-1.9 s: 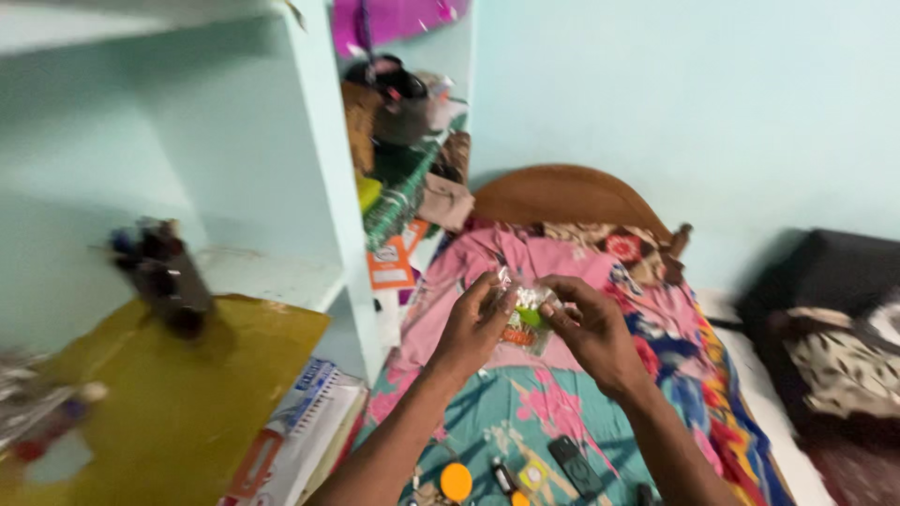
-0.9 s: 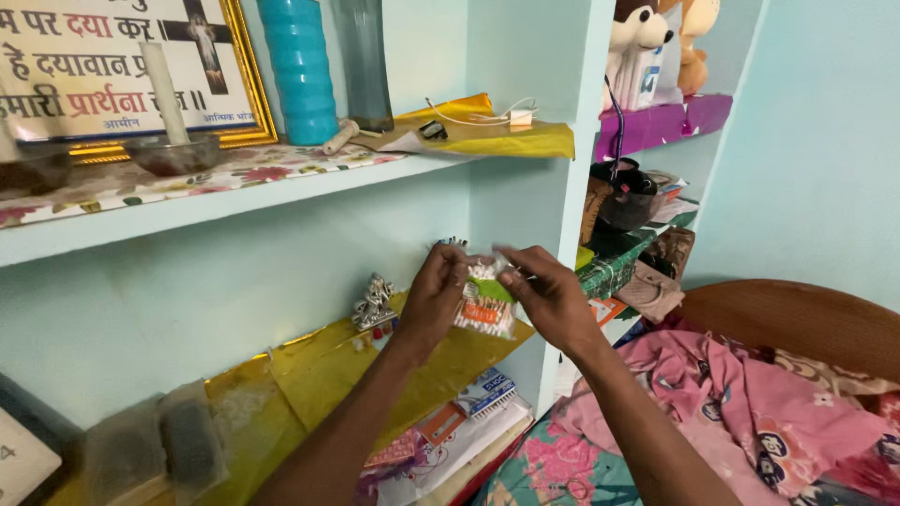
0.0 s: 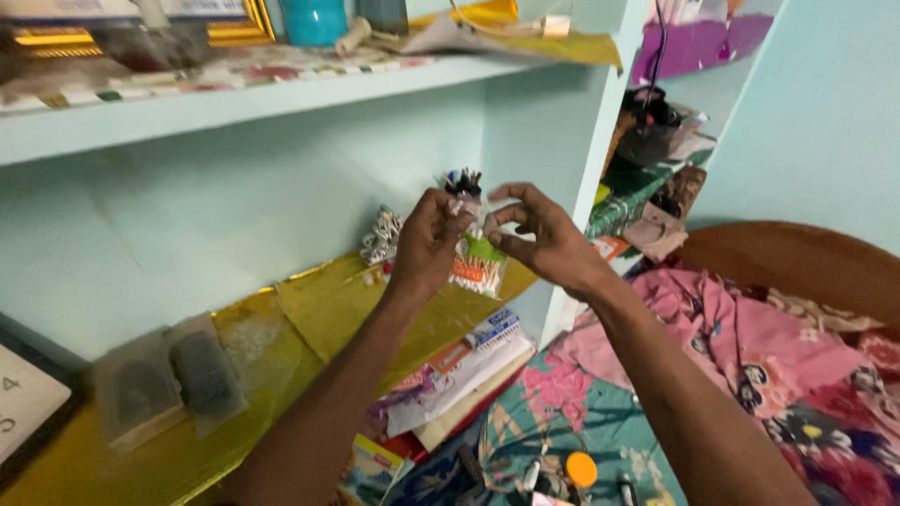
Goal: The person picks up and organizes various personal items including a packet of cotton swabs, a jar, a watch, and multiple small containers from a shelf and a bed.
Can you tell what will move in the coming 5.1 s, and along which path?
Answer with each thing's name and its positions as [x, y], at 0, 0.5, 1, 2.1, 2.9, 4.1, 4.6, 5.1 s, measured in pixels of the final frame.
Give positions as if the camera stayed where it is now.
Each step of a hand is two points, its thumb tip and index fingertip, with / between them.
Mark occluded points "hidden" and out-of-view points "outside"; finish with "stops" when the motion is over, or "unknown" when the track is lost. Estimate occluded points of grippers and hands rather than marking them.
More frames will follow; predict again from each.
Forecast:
packet of cotton swabs: [478, 260] [485, 269] [467, 273] [448, 273] [450, 267] [471, 265] [517, 220] [510, 215]
left hand: [469, 215]/[459, 212] [470, 232]/[462, 227] [449, 237]/[442, 231] [411, 226]/[399, 212] [420, 240]/[428, 234] [448, 242]/[448, 247] [461, 235]/[463, 233] [462, 239]/[461, 238]
right hand: [497, 243]/[491, 207] [500, 237]/[499, 236] [474, 246]/[497, 244] [449, 257]/[448, 233] [447, 274]/[456, 239] [475, 259]/[482, 247] [514, 212]/[524, 224] [502, 222]/[518, 231]

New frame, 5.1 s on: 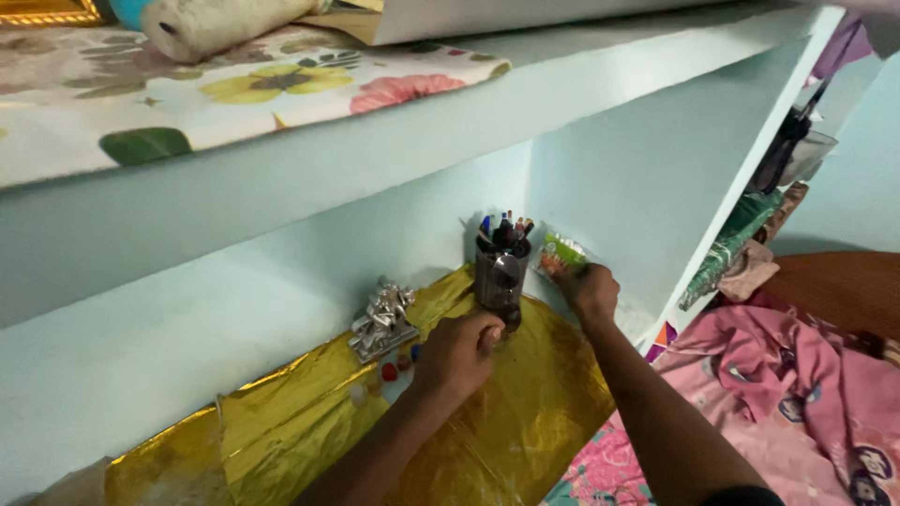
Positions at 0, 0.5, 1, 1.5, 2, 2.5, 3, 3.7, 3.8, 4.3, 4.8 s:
packet of cotton swabs: [561, 254] [540, 253] stops
gold wristwatch: hidden outside outside outside outside outside hidden hidden hidden outside [594, 400]
left hand: [502, 329]/[501, 326] [594, 381]/[597, 373] outside outside outside outside outside outside outside outside [538, 440]/[528, 441]
right hand: [553, 273]/[574, 286] [622, 340]/[641, 331] outside outside outside outside outside outside outside outside [679, 389]/[664, 383]

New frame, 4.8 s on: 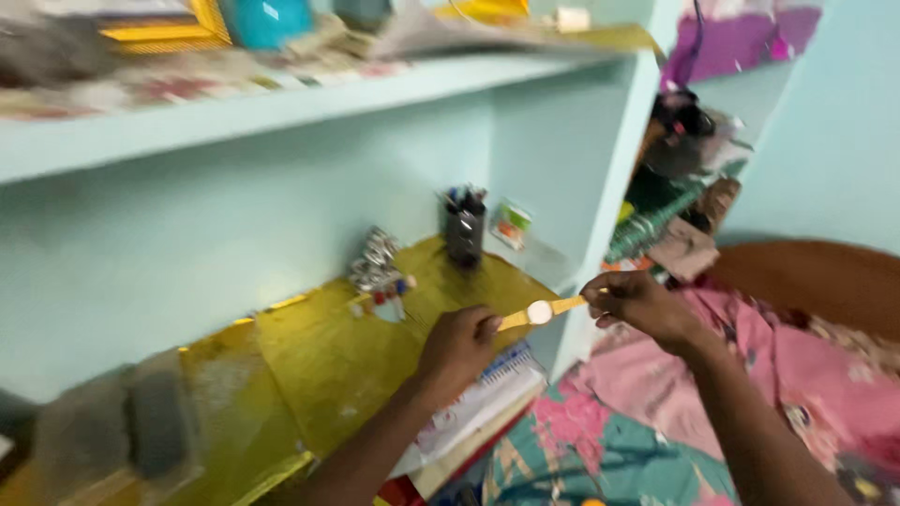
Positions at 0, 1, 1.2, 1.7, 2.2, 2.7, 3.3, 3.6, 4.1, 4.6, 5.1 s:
gold wristwatch: [540, 312] [490, 280] [483, 276] stops
left hand: [496, 323]/[491, 329] [463, 277]/[442, 285] [489, 282]/[475, 293] [651, 434]/[641, 426] outside outside outside outside outside outside outside
right hand: [596, 300]/[589, 300] [534, 243]/[549, 232] [560, 262]/[566, 255] [724, 467]/[718, 460] outside outside outside outside outside outside outside

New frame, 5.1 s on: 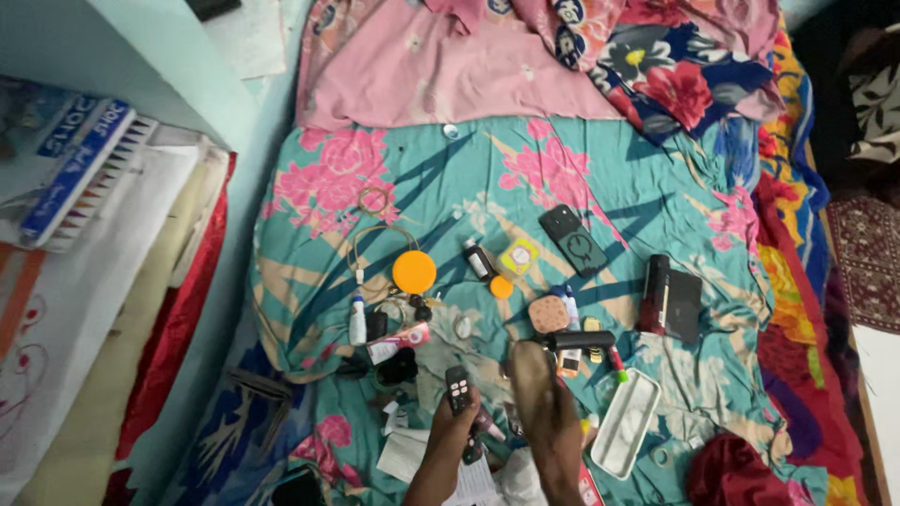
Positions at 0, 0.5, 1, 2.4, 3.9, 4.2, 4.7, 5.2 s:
tan oval case with dark trim: [532, 382] [431, 403] [430, 392] hidden hidden hidden hidden hidden
left hand: [476, 393]/[477, 402] [430, 408]/[433, 391] [398, 396]/[422, 394] unknown
right hand: [542, 398]/[545, 387] [443, 431]/[456, 396] [428, 440]/[434, 411] unknown

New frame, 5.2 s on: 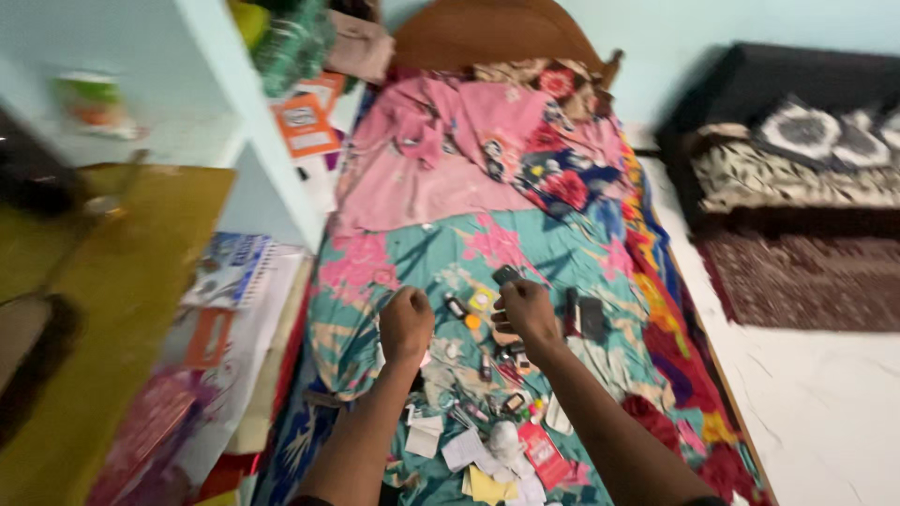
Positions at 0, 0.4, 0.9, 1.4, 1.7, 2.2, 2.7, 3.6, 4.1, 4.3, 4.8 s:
white glue bottle with blue cap: hidden [377, 348] [377, 348] [377, 348] [377, 348] [384, 347] [393, 356] [265, 257] outside outside outside
dark nail polish with pink cap: [485, 367] [485, 367] [485, 367] [485, 367] [471, 359] [446, 344] [439, 342] [295, 240] outside outside outside
left hand: [420, 292]/[419, 299] [469, 336]/[467, 340] [467, 372]/[465, 373] [423, 368]/[422, 366] [398, 354]/[394, 351] [400, 339]/[384, 332] [410, 333]/[392, 329] [268, 257]/[237, 255] outside outside outside
right hand: [507, 284]/[500, 294] [555, 351]/[549, 359] [522, 383]/[518, 389] [483, 348]/[483, 338] [480, 345]/[482, 340] [441, 329]/[441, 325] [430, 333]/[429, 323] [294, 261]/[286, 241] outside outside outside

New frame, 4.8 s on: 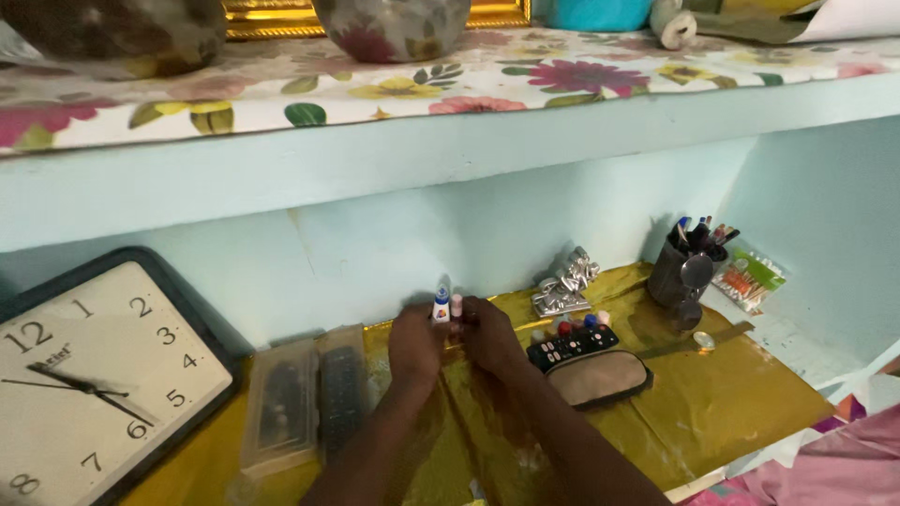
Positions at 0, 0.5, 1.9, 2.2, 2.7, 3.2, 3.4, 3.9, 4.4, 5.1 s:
white glue bottle with blue cap: [440, 306] [445, 318] hidden hidden hidden hidden hidden hidden hidden [489, 408]
mauve nail polish with pink cap: outside outside outside outside outside outside outside outside outside [699, 430]
small red cosmetic bottle: outside outside outside outside outside outside outside outside outside [730, 436]
left hand: [454, 324]/[445, 314] [466, 345]/[451, 332] outside outside outside outside outside outside outside outside/[780, 475]
right hand: [458, 329]/[455, 317] [496, 347]/[507, 298] outside outside outside outside outside outside outside [764, 494]/[763, 456]

